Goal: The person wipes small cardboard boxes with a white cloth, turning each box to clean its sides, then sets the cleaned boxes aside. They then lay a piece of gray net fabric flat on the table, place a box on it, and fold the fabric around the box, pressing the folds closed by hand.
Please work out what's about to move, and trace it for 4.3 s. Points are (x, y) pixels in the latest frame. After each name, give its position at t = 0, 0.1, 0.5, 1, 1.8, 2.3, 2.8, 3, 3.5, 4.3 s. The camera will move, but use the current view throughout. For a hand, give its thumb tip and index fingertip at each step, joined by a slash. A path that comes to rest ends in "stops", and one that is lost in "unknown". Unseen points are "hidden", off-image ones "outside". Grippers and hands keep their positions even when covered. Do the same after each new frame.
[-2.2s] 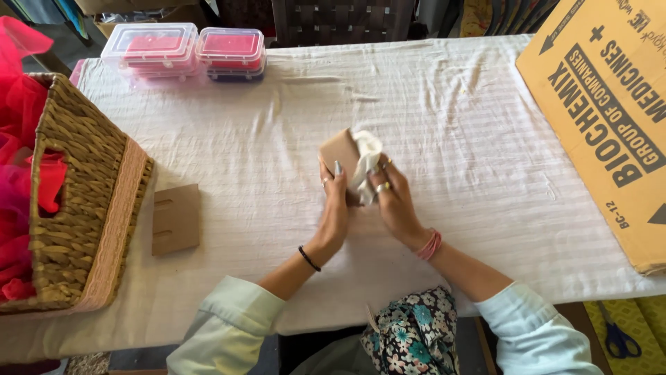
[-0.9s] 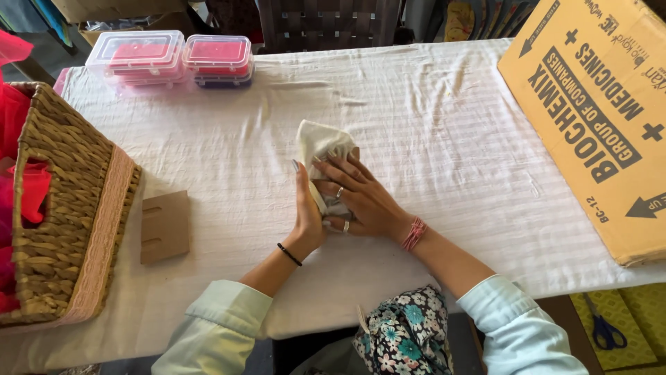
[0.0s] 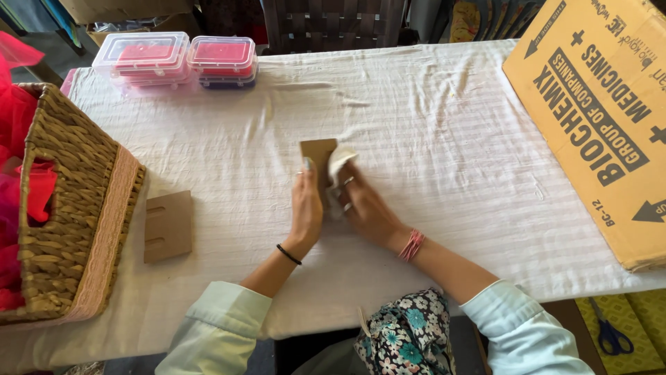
small flat brown cardboard box: (321, 172) (338, 180) (338, 178) (354, 184) (320, 168) (317, 166) (321, 167) (341, 194) (338, 198) (347, 177)
white wiping cloth: (339, 170) (354, 160) (351, 168) (377, 143) (325, 172) (322, 177) (321, 177) (341, 159) (337, 160) (376, 147)
left hand: (305, 165)/(325, 173) (319, 171)/(337, 181) (326, 169)/(317, 156) (367, 194)/(327, 156) (310, 172)/(336, 170) (298, 166)/(333, 162) (291, 165)/(335, 166) (307, 169)/(336, 169) (315, 179)/(326, 168) (334, 172)/(343, 170)
right hand: (336, 195)/(334, 175) (350, 179)/(344, 164) (352, 183)/(369, 142) (377, 158)/(375, 147) (333, 212)/(323, 177) (331, 212)/(317, 188) (330, 210)/(314, 182) (352, 182)/(338, 156) (341, 186)/(333, 165) (381, 159)/(367, 153)

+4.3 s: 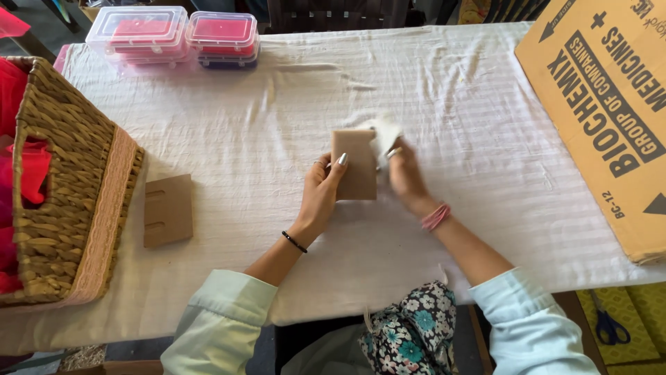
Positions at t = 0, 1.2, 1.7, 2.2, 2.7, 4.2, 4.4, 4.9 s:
small flat brown cardboard box: (355, 165) (360, 179) (339, 148) (370, 151) (352, 151) (347, 182) (359, 178) (328, 157)
white wiping cloth: (385, 135) (357, 118) (359, 154) (387, 134) (366, 144) (344, 148) (363, 128) (338, 162)
left hand: (342, 158)/(351, 157) (335, 162)/(349, 169) (330, 150)/(321, 142) (363, 172)/(356, 138) (358, 165)/(344, 133) (327, 163)/(340, 153) (341, 165)/(360, 155) (318, 156)/(340, 154)
right hand: (390, 148)/(376, 141) (361, 151)/(359, 122) (363, 163)/(361, 146) (384, 153)/(371, 137) (370, 164)/(363, 149) (360, 171)/(348, 149) (385, 149)/(376, 125) (344, 189)/(336, 160)

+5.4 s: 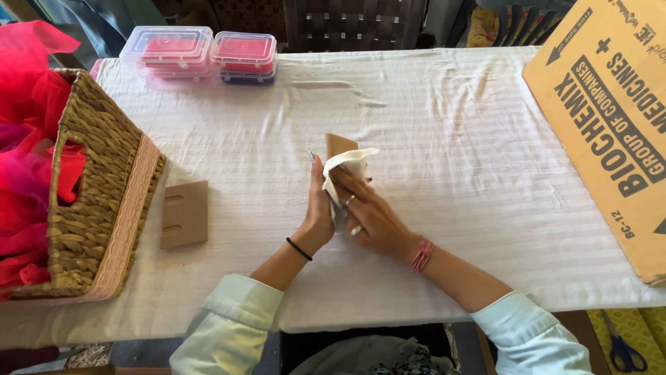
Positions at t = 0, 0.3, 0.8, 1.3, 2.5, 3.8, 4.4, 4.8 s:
small flat brown cardboard box: (341, 167) (358, 203) (343, 174) (376, 207) (371, 179) (354, 170) (352, 180) (358, 190)
white wiping cloth: (344, 172) (375, 157) (353, 175) (369, 161) (394, 154) (341, 173) (366, 154) (369, 148)
left hand: (316, 161)/(352, 164) (339, 169)/(349, 167) (321, 165)/(351, 166) (375, 185)/(379, 193) (386, 194)/(343, 146) (324, 163)/(363, 162) (319, 163)/(359, 162) (325, 166)/(364, 166)
right hand: (350, 210)/(335, 177) (373, 191)/(366, 159) (355, 196)/(351, 175) (375, 166)/(373, 153) (402, 163)/(389, 152) (355, 203)/(336, 171) (363, 188)/(355, 174) (363, 180)/(356, 160)

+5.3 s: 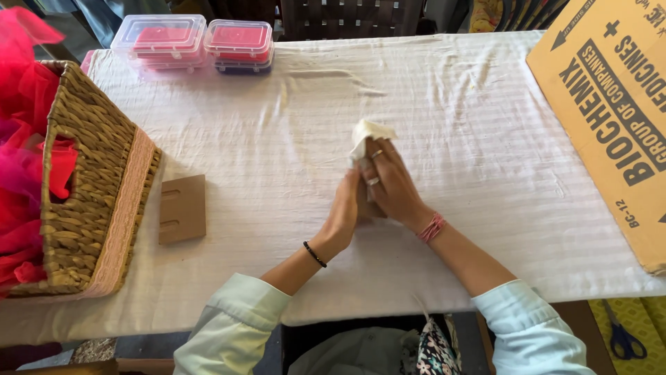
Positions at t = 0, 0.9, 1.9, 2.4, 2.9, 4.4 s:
small flat brown cardboard box: (365, 195) (362, 171) (343, 158) (371, 178) (370, 171) (301, 146)
white wiping cloth: (368, 139) (374, 158) (344, 163) (400, 149) (378, 139) (386, 153)
left hand: (344, 168)/(359, 164) (349, 167)/(349, 147) (329, 157)/(359, 150) (358, 164)/(376, 169) (354, 172)/(349, 145) (276, 129)/(286, 146)
right hand: (364, 165)/(362, 148) (375, 170)/(363, 153) (351, 192)/(343, 164) (404, 135)/(395, 151) (373, 169)/(367, 147) (382, 148)/(392, 164)

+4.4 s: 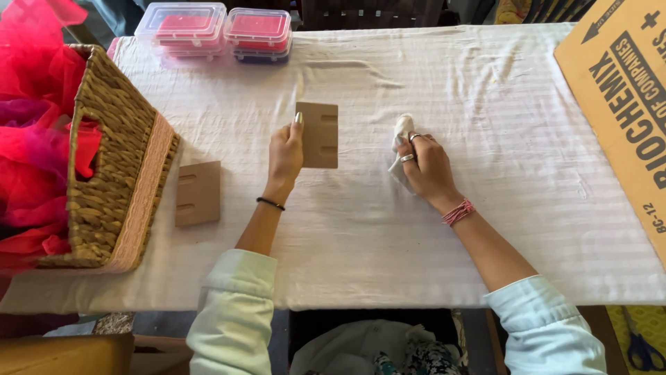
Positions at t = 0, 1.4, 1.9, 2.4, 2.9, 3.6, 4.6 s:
small flat brown cardboard box: (317, 135) (303, 145) stops
small flat brown cardboard box: (198, 194) (387, 184) (383, 180) (385, 179) (398, 182) (375, 180) (297, 120)
white wiping cloth: (403, 146) (393, 124) (386, 139) (387, 122) (406, 141) (370, 128) (397, 138)
left hand: (293, 118)/(303, 135) (372, 160)/(394, 157) (358, 153)/(392, 155) (366, 155)/(390, 155) (389, 161)/(389, 145) (359, 151)/(373, 137) (315, 123)/(277, 100)
right hand: (400, 141)/(408, 157) (394, 154)/(395, 120) (387, 162)/(386, 125) (386, 152)/(384, 117) (434, 123)/(417, 136) (381, 167)/(376, 136) (404, 147)/(405, 148)

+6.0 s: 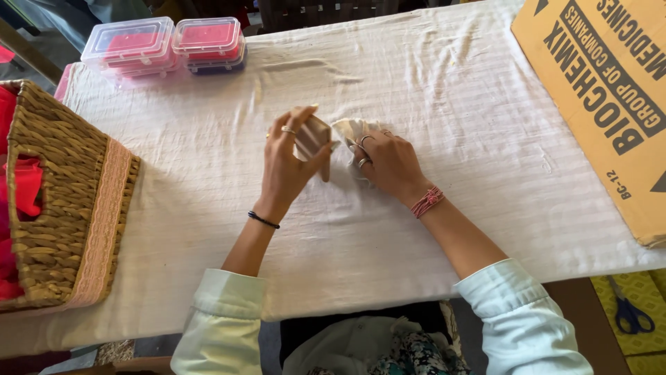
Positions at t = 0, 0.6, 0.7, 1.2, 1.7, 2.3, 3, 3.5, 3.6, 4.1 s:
small flat brown cardboard box: (310, 145) (312, 144) (301, 141) (316, 163) (301, 148) (325, 152) (304, 140) (318, 171) (290, 146) (329, 192)
small flat brown cardboard box: (317, 141) (327, 139) (316, 135) (333, 155) (315, 139) (315, 138) (316, 137) (332, 169) (304, 142) (343, 189)
white wiping cloth: (356, 141) (341, 136) (324, 136) (342, 147) (344, 164) (357, 143) (309, 154) (323, 138) (303, 164) (320, 139)
left hand: (334, 148)/(315, 110) (339, 148)/(314, 112) (326, 143)/(305, 112) (326, 147)/(309, 117) (291, 133)/(293, 116) (319, 148)/(324, 140) (304, 148)/(314, 140) (310, 149)/(334, 143) (291, 142)/(322, 140) (330, 162)/(341, 142)
right hand: (359, 147)/(368, 155) (353, 144)/(345, 128) (339, 163)/(330, 130) (350, 149)/(335, 138) (341, 142)/(336, 154) (365, 135)/(347, 135) (329, 166)/(322, 143) (341, 157)/(330, 142) (326, 180)/(310, 165) (340, 150)/(335, 128)

